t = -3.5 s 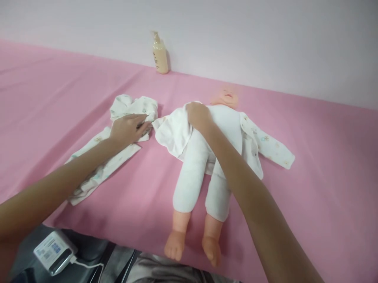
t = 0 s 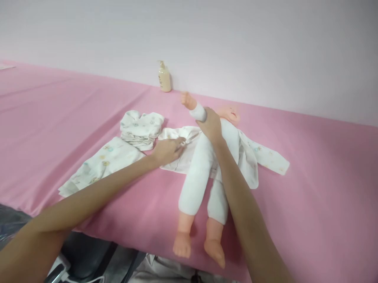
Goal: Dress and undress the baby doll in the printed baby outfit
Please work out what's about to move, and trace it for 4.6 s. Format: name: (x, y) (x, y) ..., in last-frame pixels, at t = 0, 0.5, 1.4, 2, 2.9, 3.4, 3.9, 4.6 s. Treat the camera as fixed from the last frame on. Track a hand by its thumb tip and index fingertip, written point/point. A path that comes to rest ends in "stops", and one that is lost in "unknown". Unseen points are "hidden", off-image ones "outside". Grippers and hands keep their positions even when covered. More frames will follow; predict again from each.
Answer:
baby doll: (214, 153) (214, 153) (196, 140) (186, 132) (180, 128) (164, 171) stops
white baby shirt with yellow print: (184, 149) (250, 157) (239, 157) (235, 156) (235, 159) (254, 227) hidden hidden
left hand: (183, 145)/(184, 141) (205, 136)/(204, 132) unknown
right hand: (199, 121)/(199, 112) (227, 134)/(227, 128) (261, 163)/(269, 157) (272, 166)/(278, 161) (304, 167)/(305, 163) unknown

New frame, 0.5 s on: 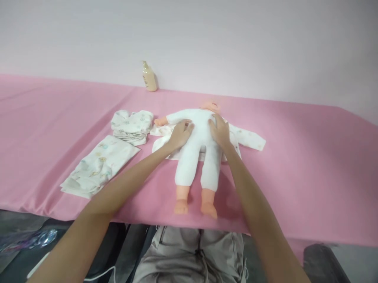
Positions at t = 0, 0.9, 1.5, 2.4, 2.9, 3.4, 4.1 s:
baby doll: (201, 138) (185, 129) (176, 123) (169, 121) (158, 142) stops
white baby shirt with yellow print: (234, 140) (225, 143) (223, 143) (222, 144) (237, 189) outside outside
right hand: (212, 122)/(212, 117) (244, 144)/(250, 139) (253, 146)/(258, 141) (276, 141)/(277, 139) unknown

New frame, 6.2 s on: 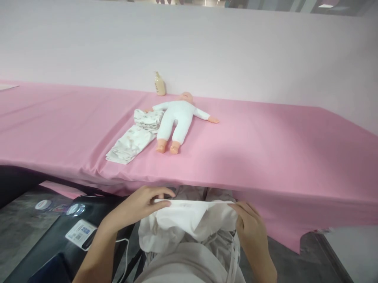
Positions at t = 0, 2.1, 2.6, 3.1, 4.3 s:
white baby shirt with yellow print: (189, 220) (204, 235) (212, 216) (208, 208) (213, 216)
left hand: (169, 201)/(173, 199) (205, 204)/(198, 205) (206, 197)/(200, 205) (206, 203)/(208, 199) (204, 210)/(220, 203)
right hand: (243, 214)/(228, 206) (232, 219)/(225, 217) (229, 204)/(226, 213) (219, 201)/(218, 208) (219, 213)/(215, 205)

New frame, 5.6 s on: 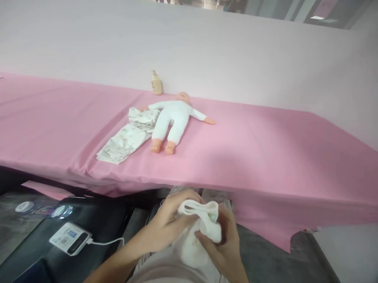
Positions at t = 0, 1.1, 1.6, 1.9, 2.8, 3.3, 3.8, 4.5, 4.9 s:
white baby shirt with yellow print: (200, 230) (192, 219) (186, 226) (183, 227) (189, 217) (178, 280) (171, 256) (175, 254) (173, 262)
left hand: (200, 213)/(202, 212) (179, 199)/(188, 192) (173, 200)/(185, 194) (172, 204)/(185, 197) (166, 195)/(177, 192) (151, 249)/(161, 242) (141, 249)/(157, 229) (167, 243)/(185, 228) (170, 246)/(187, 233)
right hand: (202, 229)/(210, 208) (213, 215)/(207, 216) (203, 236)/(200, 240) unknown

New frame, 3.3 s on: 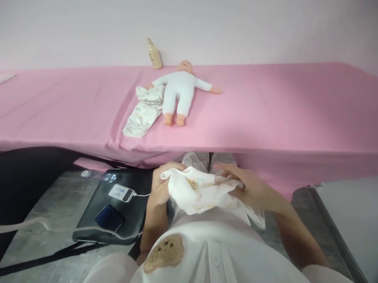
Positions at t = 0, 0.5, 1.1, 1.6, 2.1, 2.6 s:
white baby shirt with yellow print: (200, 190) (193, 182) (195, 186) (195, 189) (191, 192) (186, 190)
left hand: (180, 174)/(186, 173) (173, 177)/(181, 168) (189, 178)/(201, 170) (191, 180)/(202, 173) (191, 182)/(200, 176) (182, 179)/(190, 173)
right hand: (226, 184)/(212, 171) (229, 177)/(220, 170) (202, 180)/(201, 176) (205, 183)/(203, 181) (198, 188)/(194, 187) (204, 178)/(197, 178)

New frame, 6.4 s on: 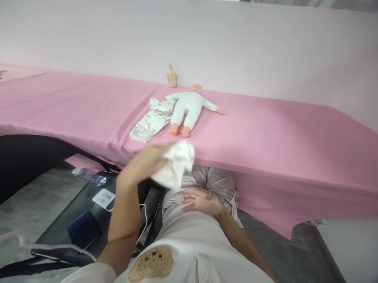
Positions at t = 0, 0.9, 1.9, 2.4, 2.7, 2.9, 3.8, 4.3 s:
white baby shirt with yellow print: (175, 164) (149, 122) stops
folded printed baby garment: (162, 106) hidden hidden hidden hidden (274, 136) (254, 138) (254, 138)

